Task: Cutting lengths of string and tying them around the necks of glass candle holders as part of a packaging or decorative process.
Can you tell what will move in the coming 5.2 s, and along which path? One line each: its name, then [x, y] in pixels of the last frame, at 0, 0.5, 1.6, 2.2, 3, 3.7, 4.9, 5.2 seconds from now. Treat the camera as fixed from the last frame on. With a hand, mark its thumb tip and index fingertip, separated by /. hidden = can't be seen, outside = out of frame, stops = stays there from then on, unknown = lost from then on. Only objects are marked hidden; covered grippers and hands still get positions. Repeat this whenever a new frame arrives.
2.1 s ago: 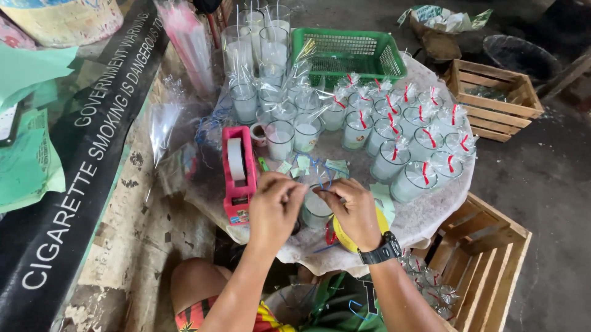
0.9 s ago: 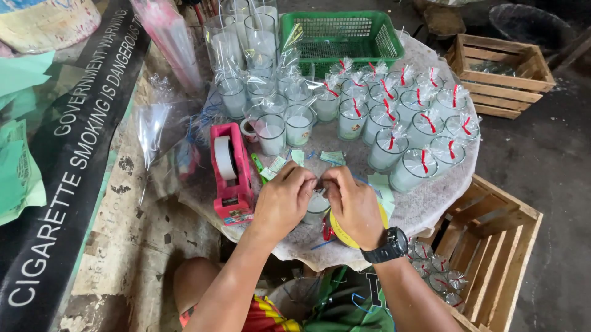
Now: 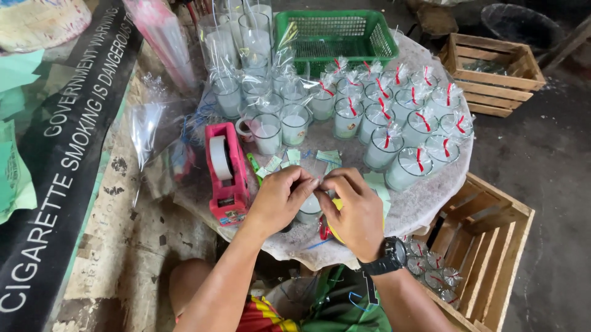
blue string: [319, 185] [330, 204] [317, 195] [319, 205] [315, 235] [323, 210] [314, 185] [314, 190]
left hand: [313, 182]/[312, 188] [299, 180]/[289, 177] [304, 173]/[291, 171] [306, 170]/[292, 167] [297, 174]/[277, 196] [309, 174]/[301, 180] [308, 185]/[307, 193] [310, 189]/[308, 190]
right hand: [321, 190]/[327, 191] [353, 214]/[339, 221] [323, 206]/[326, 205] [340, 209]/[340, 216] [345, 237]/[343, 224] [325, 192]/[320, 193] [326, 190]/[320, 187] [318, 201]/[322, 199]

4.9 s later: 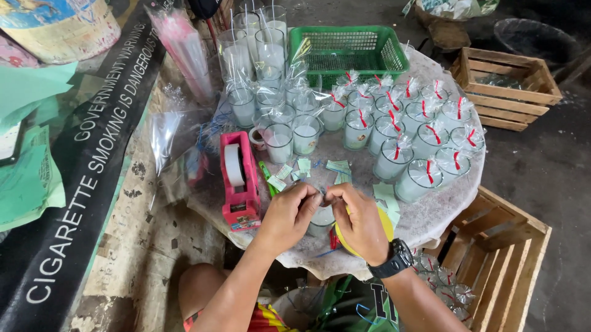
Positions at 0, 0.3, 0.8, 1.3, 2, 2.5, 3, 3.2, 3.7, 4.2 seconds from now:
black-handled scissors: [288, 228] [288, 228] [288, 228] [295, 223] [269, 285] [303, 267] [316, 238] [292, 244] [294, 216] [273, 239]
yellow ribbon spool: [363, 231] [363, 231] [363, 231] [363, 231] [363, 231] [363, 231] [363, 231] [363, 231] [368, 222] [365, 218]
red ribbon: [333, 239] [333, 239] [333, 239] [333, 239] [333, 239] [333, 239] [333, 239] [333, 239] [333, 239] [338, 269]
blue string: [323, 195] [323, 200] [324, 206] [319, 199] [307, 195] [337, 187] [395, 188] hidden hidden hidden
left hand: [318, 195]/[316, 203] [319, 199]/[317, 200] [303, 185]/[293, 185] [279, 213]/[285, 196] [274, 302]/[274, 278] [310, 291]/[314, 279] [314, 271]/[324, 255] [291, 261]/[291, 242] [290, 241]/[290, 237] [337, 280]/[327, 282]
right hand: [335, 200]/[329, 198] [327, 211]/[331, 209] [345, 223]/[346, 232] [336, 220]/[338, 200] [321, 205]/[321, 205] [346, 198]/[337, 203] [389, 202]/[379, 210] [385, 246]/[381, 220] [368, 255]/[364, 231] [360, 245]/[356, 222]

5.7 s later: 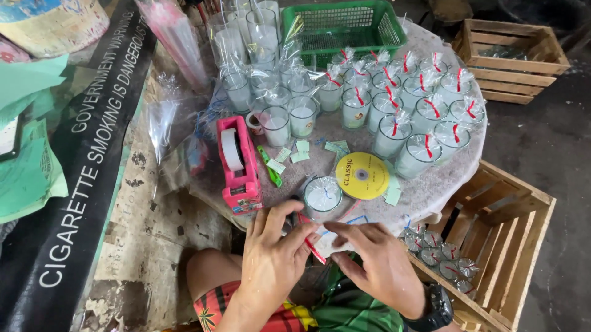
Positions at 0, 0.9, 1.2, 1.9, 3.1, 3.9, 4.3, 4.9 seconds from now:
wrapped glass candle: [321, 198] [321, 198] [321, 198] [321, 198] [328, 185] [330, 182] [330, 187] [329, 191]
red ribbon: [312, 245] [315, 170] [327, 182] [335, 196] [322, 181] [333, 182] [329, 175] [328, 175]
left hand: [314, 231]/[313, 229] [317, 181]/[308, 169] [333, 211]/[315, 187] [331, 198]/[331, 194] [315, 196]/[315, 192] [338, 194]/[335, 198] [324, 180]/[328, 183] [323, 164]/[319, 163]
right hand: [334, 254]/[329, 227] [335, 166]/[332, 168] [343, 183]/[340, 184] [344, 198]/[343, 198] [343, 178]/[339, 170] [349, 182]/[346, 171] [344, 172]/[340, 164] [335, 173]/[334, 171]

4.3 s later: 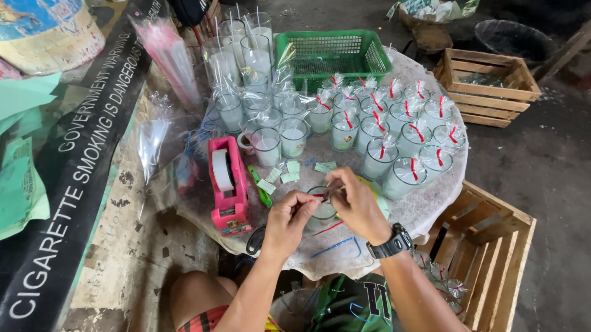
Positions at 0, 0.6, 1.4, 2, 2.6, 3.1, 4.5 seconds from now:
wrapped glass candle: [320, 207] [321, 210] [315, 210] [314, 203] [310, 207] [314, 214] [304, 206]
red ribbon: [319, 196] [319, 196] [316, 195] [318, 201] [312, 211] [319, 201] [316, 208]
left hand: [315, 201]/[319, 204] [314, 185]/[309, 184] [307, 191]/[312, 196] [307, 210]/[303, 214] [298, 230]/[297, 235] [314, 199]/[309, 199] [320, 225]/[314, 239]
right hand: [334, 193]/[330, 185] [325, 193]/[325, 192] [326, 199]/[324, 193] [330, 196]/[328, 196] [334, 193]/[325, 185] [327, 196]/[325, 190] [311, 190]/[315, 193]

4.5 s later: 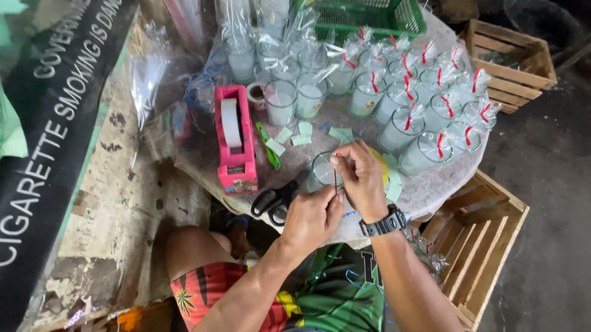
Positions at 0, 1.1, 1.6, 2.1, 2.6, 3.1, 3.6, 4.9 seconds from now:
wrapped glass candle: [324, 173] [338, 173] [338, 173] [338, 173] [338, 173] [340, 175] [345, 174] [351, 170]
black-handled scissors: [282, 196] [293, 212] [330, 244] [354, 218] [340, 213] [284, 169] [312, 157] [301, 157]
red ribbon: [335, 177] [332, 180] [334, 176] [338, 180] [344, 215] stops
left hand: [338, 196]/[329, 210] [276, 243]/[273, 212] [319, 268]/[321, 254] [345, 253]/[343, 231] [340, 241]/[333, 217] [252, 189]/[272, 149] [279, 166]/[294, 148] [320, 178]/[298, 152]
right hand: [332, 157]/[336, 161] [346, 191]/[363, 167] [361, 186]/[362, 180] [370, 192]/[366, 195] [374, 184]/[371, 171] [349, 159]/[348, 156] [350, 152]/[350, 152] [328, 191]/[359, 138]

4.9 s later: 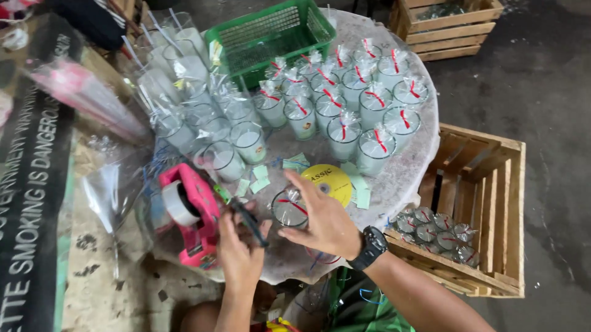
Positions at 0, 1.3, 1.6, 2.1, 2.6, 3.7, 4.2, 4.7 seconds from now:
wrapped glass candle: [290, 208] [265, 130] [270, 136] stops
wrapped glass candle: [248, 143] [248, 143] [243, 144] [266, 187] [266, 204] [276, 231] stops
black-handled scissors: [242, 214] [258, 225] [261, 224] [267, 230] [253, 229] stops
blue string: hidden hidden hidden hidden [124, 179] outside [131, 260] [230, 255]
left hand: [270, 225]/[242, 208] [274, 233]/[246, 213] [273, 234]/[246, 214] [258, 260]/[255, 243] [128, 191]/[131, 191] outside [182, 254]/[180, 258] [193, 237]/[209, 223]
right hand: [282, 233]/[289, 173] [251, 150]/[243, 105] [234, 124]/[236, 123] [256, 153]/[263, 153] [285, 182]/[290, 179] [321, 195]/[324, 201] [281, 217]/[279, 198] [301, 207]/[287, 174]

